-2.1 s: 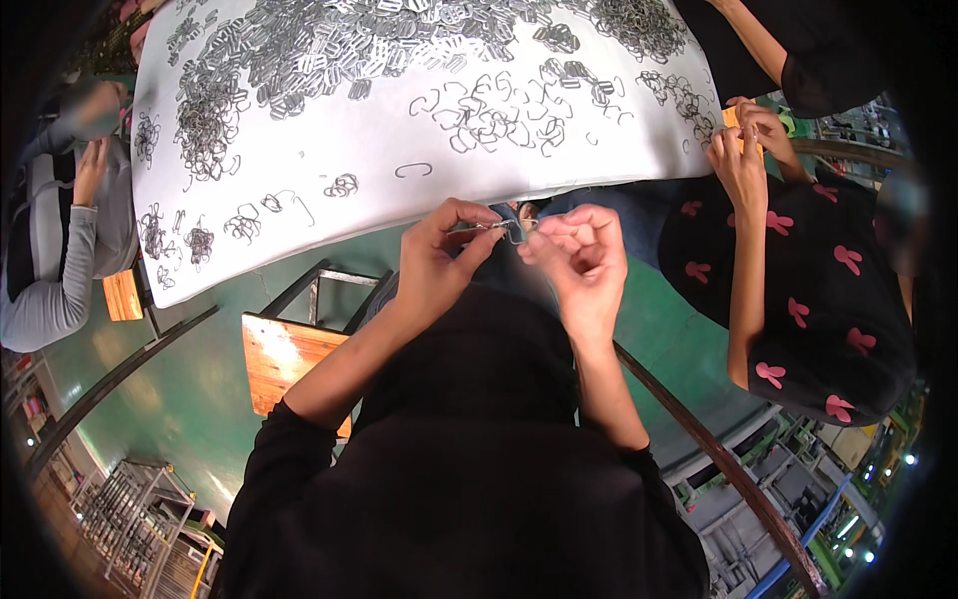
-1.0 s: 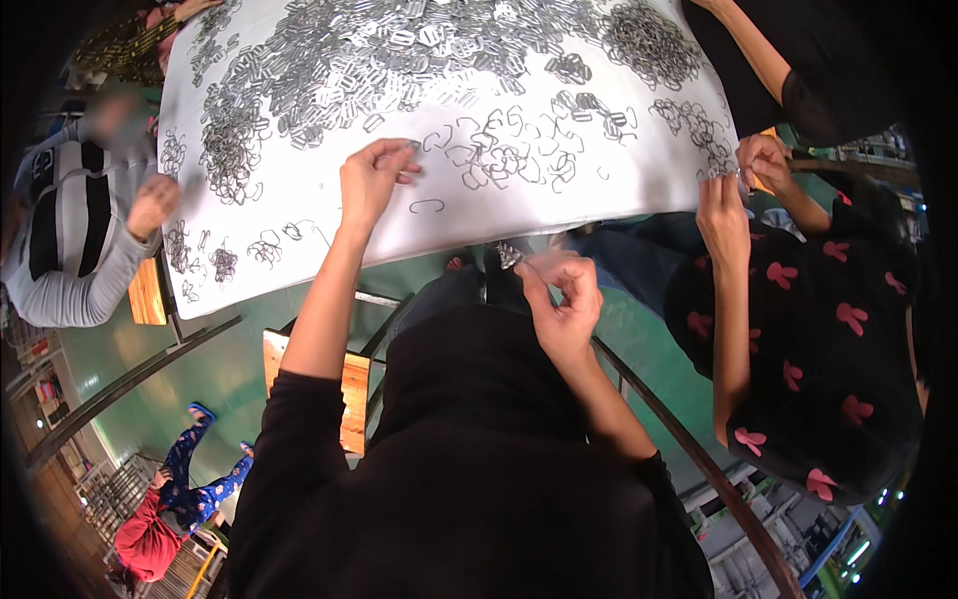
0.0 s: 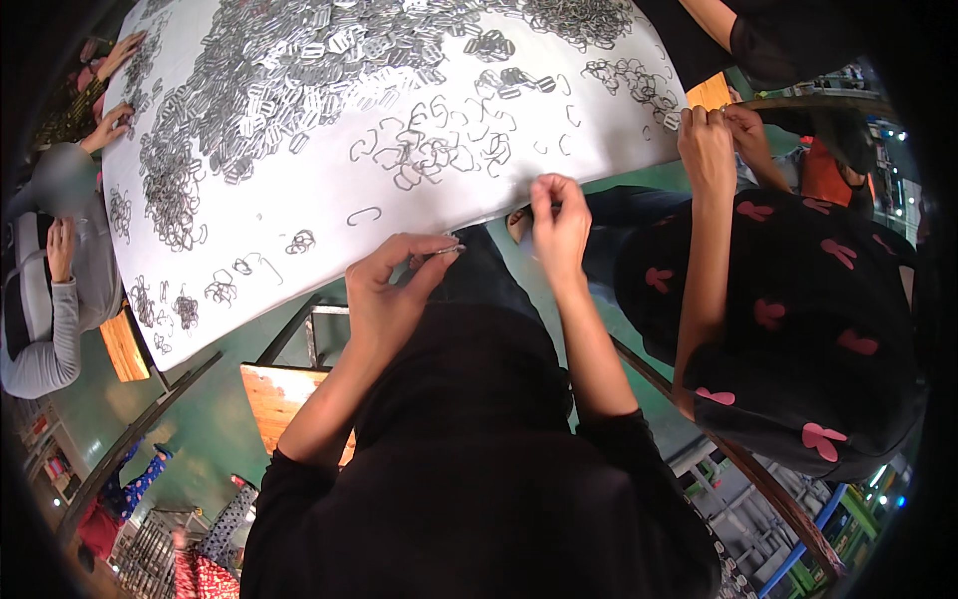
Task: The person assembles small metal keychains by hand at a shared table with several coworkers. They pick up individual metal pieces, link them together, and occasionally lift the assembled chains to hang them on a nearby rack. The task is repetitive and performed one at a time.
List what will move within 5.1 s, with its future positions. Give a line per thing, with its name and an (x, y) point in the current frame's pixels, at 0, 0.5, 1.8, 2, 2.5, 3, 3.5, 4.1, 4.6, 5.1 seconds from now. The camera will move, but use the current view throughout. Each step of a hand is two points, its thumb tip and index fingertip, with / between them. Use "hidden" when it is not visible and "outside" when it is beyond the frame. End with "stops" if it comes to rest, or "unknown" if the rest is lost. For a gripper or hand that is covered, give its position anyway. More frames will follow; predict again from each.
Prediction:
long chain of metal buckles and hooks: (446, 247) (454, 245) (467, 245) (457, 251) (454, 260) (431, 272) (424, 262) (451, 266) (453, 265) (451, 253)
slotted metal buckle: hidden hidden hidden (303, 144) (448, 241) hidden hidden hidden hidden hidden
C-shaped wire hook: hidden hidden hidden hidden hidden hidden (562, 116) (485, 251) hidden hidden
left hand: (445, 259)/(444, 244) (451, 259)/(453, 245) (296, 146)/(294, 145) (307, 146)/(305, 142) (445, 252)/(442, 238) (432, 276)/(432, 264) (429, 278)/(427, 266) (447, 275)/(439, 262) (394, 209)/(391, 197) (373, 95)/(376, 82)
right hand: (536, 185)/(541, 184) (537, 139)/(540, 139) (488, 266)/(517, 267) (476, 264)/(498, 269) (462, 262)/(479, 270) (514, 196)/(518, 195) (560, 113)/(567, 113) (490, 257)/(496, 243) (495, 284)/(519, 286) (482, 275)/(500, 277)

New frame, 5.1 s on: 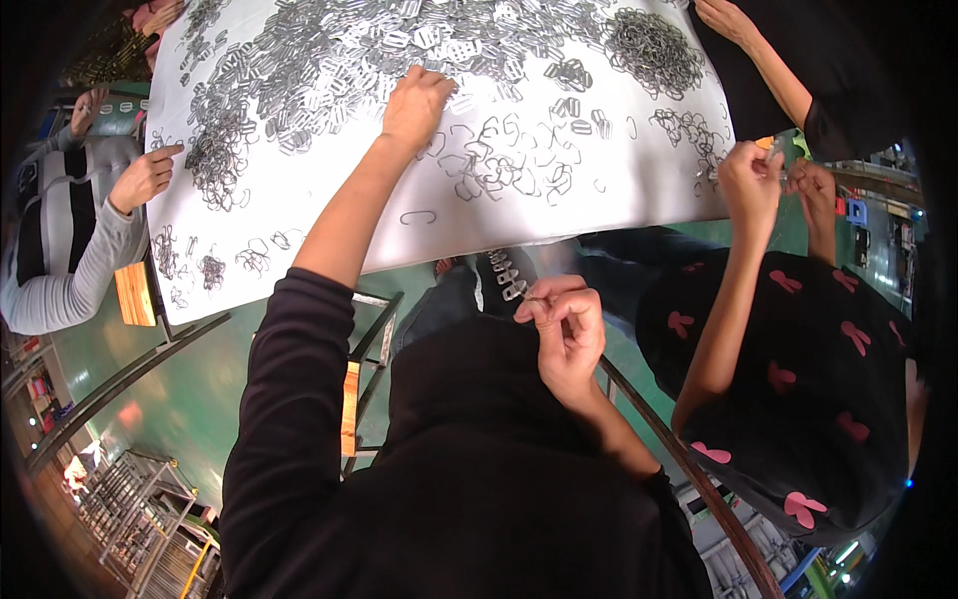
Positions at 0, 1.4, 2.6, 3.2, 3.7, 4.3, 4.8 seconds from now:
long chain of metal buckles and hooks: (507, 276) (490, 270) (497, 278) (483, 277) (483, 280) (468, 274) (478, 279)
slotted metal buckle: hidden hidden hidden (426, 116) (477, 282) hidden hidden
left hand: (446, 96)/(450, 84) (488, 289)/(490, 275) (404, 104)/(389, 101) (423, 126)/(412, 114) (476, 285)/(479, 269) (474, 292)/(481, 277) (479, 291)/(472, 282)
right hand: (532, 302)/(550, 308) (582, 152)/(589, 147) (531, 302)/(570, 300) (506, 296)/(535, 295) (494, 289)/(512, 283) (466, 125)/(470, 118) (518, 295)/(552, 273)

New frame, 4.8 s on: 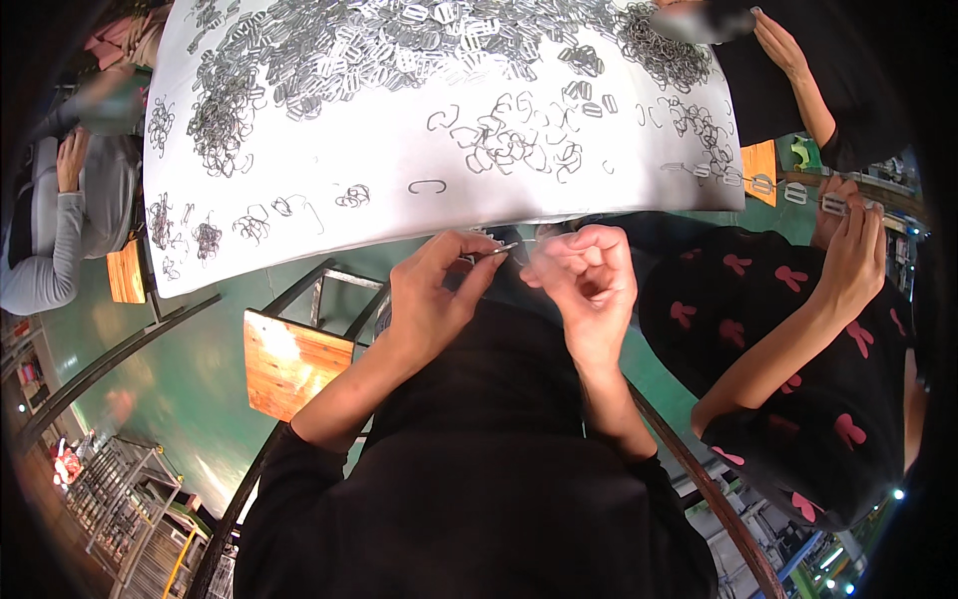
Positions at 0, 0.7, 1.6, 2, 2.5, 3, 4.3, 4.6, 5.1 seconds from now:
long chain of metal buckles and hooks: (494, 243) (507, 251) (482, 258) (479, 267) (472, 250) (478, 257) (544, 304) (571, 401) (639, 515)
slotted metal buckle: hidden hidden (474, 212) (504, 262) hidden hidden hidden hidden hidden
left hand: (494, 256)/(488, 245) (472, 87)/(461, 78) (482, 202)/(487, 185) (489, 262)/(499, 249) (501, 282)/(503, 269) (500, 289)/(503, 277) (562, 371)/(583, 343) (564, 395)/(601, 374) (657, 459)/(678, 467)
right hand: (536, 258)/(572, 237) (541, 268)/(573, 276) (521, 281)/(547, 287) (505, 275)/(530, 281) (543, 144)/(546, 141) (519, 130)/(519, 125) (614, 416)/(650, 428) (639, 545)/(659, 554) outside

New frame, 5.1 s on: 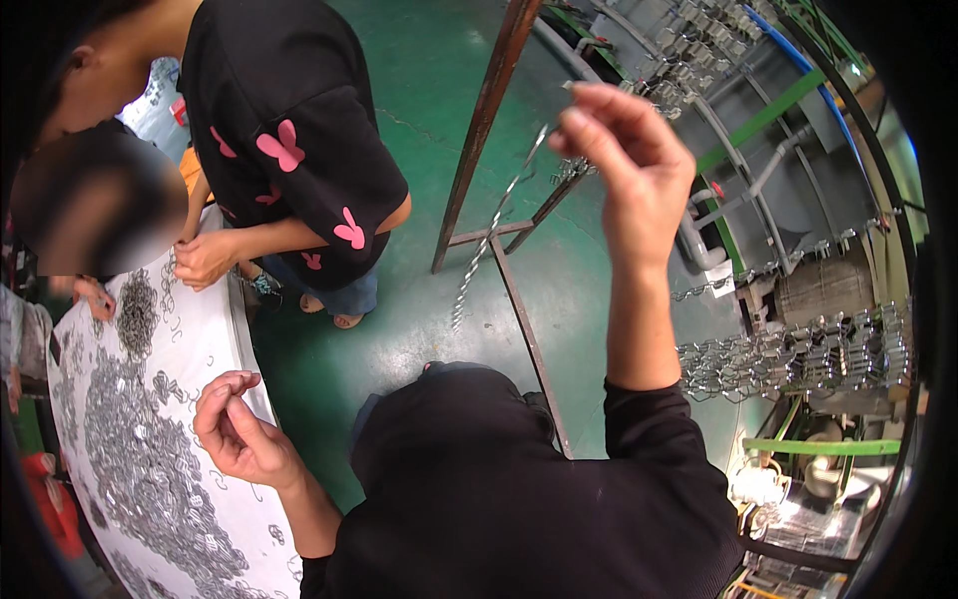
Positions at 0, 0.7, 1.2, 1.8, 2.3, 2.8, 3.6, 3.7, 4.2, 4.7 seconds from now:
long chain of metal buckles and hooks: (494, 222) (637, 88) (656, 75) (653, 93) (627, 114) (627, 108) hidden hidden hidden hidden
left hand: (231, 402)/(221, 386) (250, 374)/(246, 358) (269, 383)/(263, 367) (276, 383)/(270, 368) (288, 382)/(283, 366) (296, 385)/(290, 371) (327, 403)/(321, 398) (341, 419)/(333, 414) (375, 358)/(361, 338) (376, 283)/(365, 260)
right hand: (574, 116)/(577, 88) outside unknown

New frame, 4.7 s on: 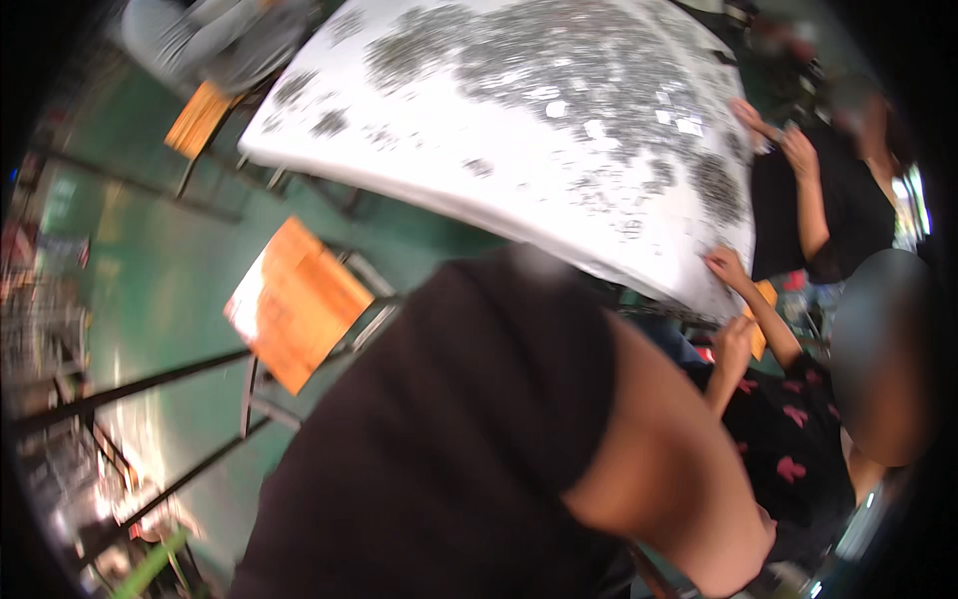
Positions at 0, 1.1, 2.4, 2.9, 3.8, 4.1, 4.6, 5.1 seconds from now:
wooden-topped stool: (298, 302) (321, 307) hidden (299, 238) stops
short chain of metal buckles and hooks: hidden (586, 292) (566, 223) (506, 215) (457, 194) (462, 196) (433, 209) (423, 204)
slotted metal buckle: hidden hidden hidden (513, 114) (469, 170) (461, 190) hidden hidden
left hand: (665, 549)/(676, 541) (354, 347)/(366, 341) (495, 105)/(493, 82) (515, 120)/(515, 115) (471, 174)/(480, 164) (458, 198)/(469, 187) (433, 218)/(439, 208) (415, 211)/(424, 203)
right hand: (602, 393)/(604, 387) (596, 293)/(602, 292) (572, 233)/(575, 238) (515, 219)/(519, 224) (463, 197)/(469, 203) (457, 212)/(460, 214) (443, 132)/(446, 127) (455, 123)/(455, 120)

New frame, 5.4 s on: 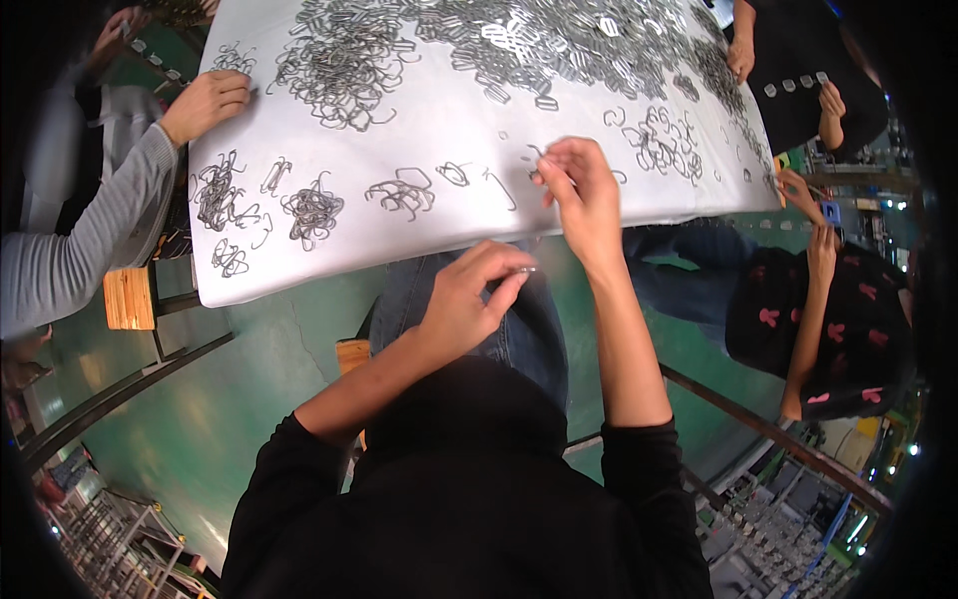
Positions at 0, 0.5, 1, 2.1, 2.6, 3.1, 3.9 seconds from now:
short chain of metal buckles and hooks: (525, 270) (563, 275) (591, 267) (551, 250) (535, 263) (540, 275) (533, 284)
slotted metal buckle: hidden hidden (545, 104) (550, 245) hidden hidden hidden
C-shaped wire hook: (536, 154) (580, 266) hidden hidden hidden hidden hidden
left hand: (517, 277)/(529, 262) (547, 281)/(556, 265) (542, 111)/(540, 99) (537, 256)/(539, 244) (529, 273)/(532, 260) (533, 283)/(534, 270) (526, 293)/(529, 279)
right hand: (540, 165)/(548, 153) (576, 284)/(609, 279) (603, 287)/(636, 293) (556, 261)/(576, 253) (373, 138)/(358, 115) (441, 98)/(433, 85) (431, 89)/(430, 85)

